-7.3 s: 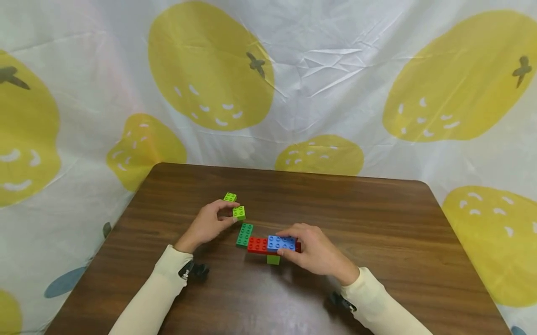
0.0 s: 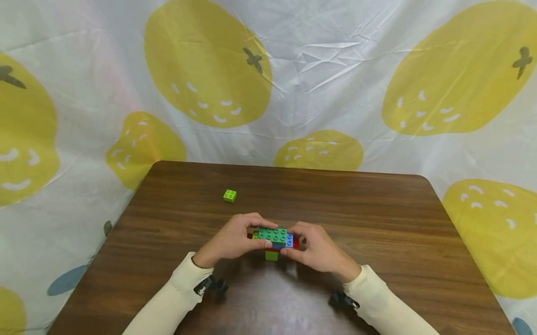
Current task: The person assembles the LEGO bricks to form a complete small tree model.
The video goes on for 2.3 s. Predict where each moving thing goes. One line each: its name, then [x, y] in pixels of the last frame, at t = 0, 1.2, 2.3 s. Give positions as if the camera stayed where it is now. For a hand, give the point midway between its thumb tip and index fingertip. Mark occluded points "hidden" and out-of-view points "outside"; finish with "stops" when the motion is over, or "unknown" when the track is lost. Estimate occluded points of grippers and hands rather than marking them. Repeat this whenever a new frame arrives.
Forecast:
left hand: [279, 232] [277, 233] [265, 219]

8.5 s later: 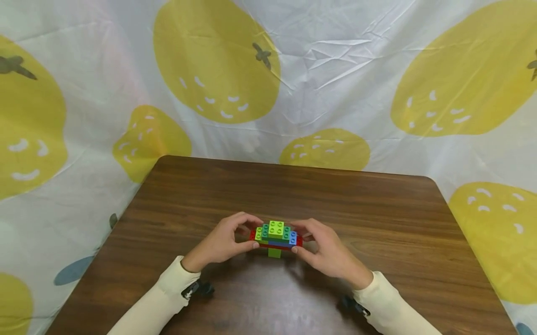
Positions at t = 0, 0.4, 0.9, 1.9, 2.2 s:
small lime green LEGO brick: [259, 234] [260, 236] [262, 234] [270, 221] [271, 220]
dark green rectangular LEGO brick: [276, 236] [276, 236] [279, 233] [284, 215] [286, 214]
small lime green LEGO brick: [276, 229] [276, 229] [279, 224] [284, 205] [286, 204]
LEGO tree assembly with lime trunk and red and blue bricks: [275, 245] [276, 245] [278, 243] [283, 232] [283, 230]
left hand: [265, 231] [263, 232] [265, 229] [273, 215] [275, 216]
right hand: [293, 233] [293, 236] [295, 233] [298, 215] [296, 218]

